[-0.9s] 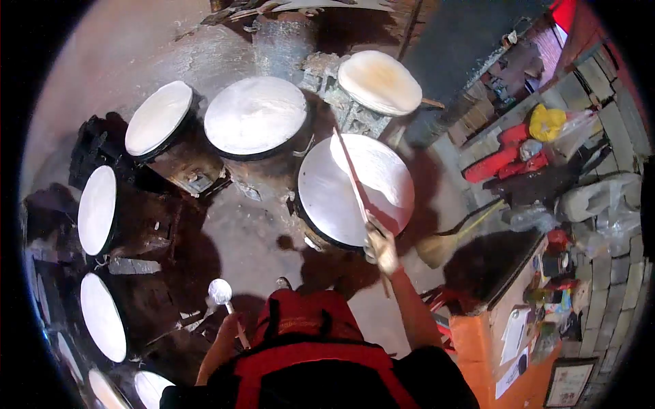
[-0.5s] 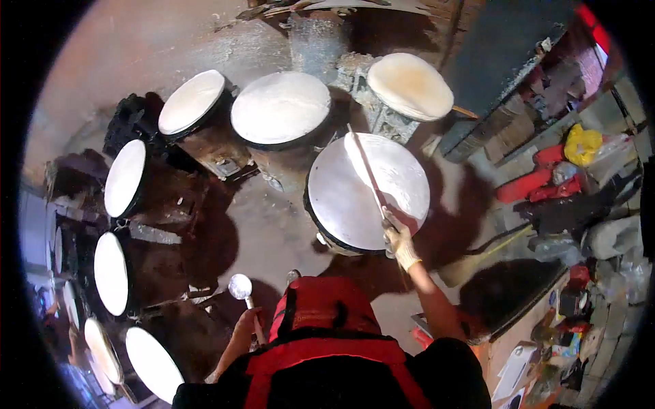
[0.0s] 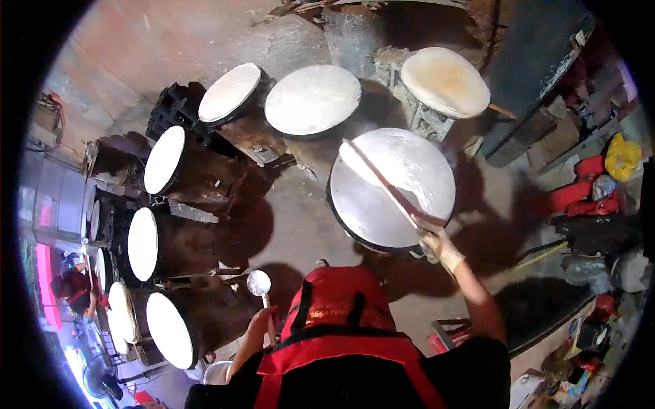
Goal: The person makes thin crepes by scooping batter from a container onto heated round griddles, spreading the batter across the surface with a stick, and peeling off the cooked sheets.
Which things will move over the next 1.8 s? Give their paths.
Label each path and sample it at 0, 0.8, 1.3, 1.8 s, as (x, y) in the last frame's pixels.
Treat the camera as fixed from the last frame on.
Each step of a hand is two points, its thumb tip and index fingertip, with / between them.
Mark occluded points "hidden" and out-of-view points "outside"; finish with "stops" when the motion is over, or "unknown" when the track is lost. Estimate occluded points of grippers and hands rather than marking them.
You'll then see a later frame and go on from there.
long wooden spreading stick: (398, 201) (387, 227) (327, 177) (333, 238)
metal ladle: (265, 299) (252, 259) (227, 250) (212, 277)
left hand: (266, 317)/(275, 310) (257, 273)/(258, 277) (227, 266)/(230, 269) (217, 288)/(219, 290)
right hand: (422, 239)/(415, 223) (395, 284)/(398, 273) (309, 197)/(317, 191) (331, 242)/(330, 240)

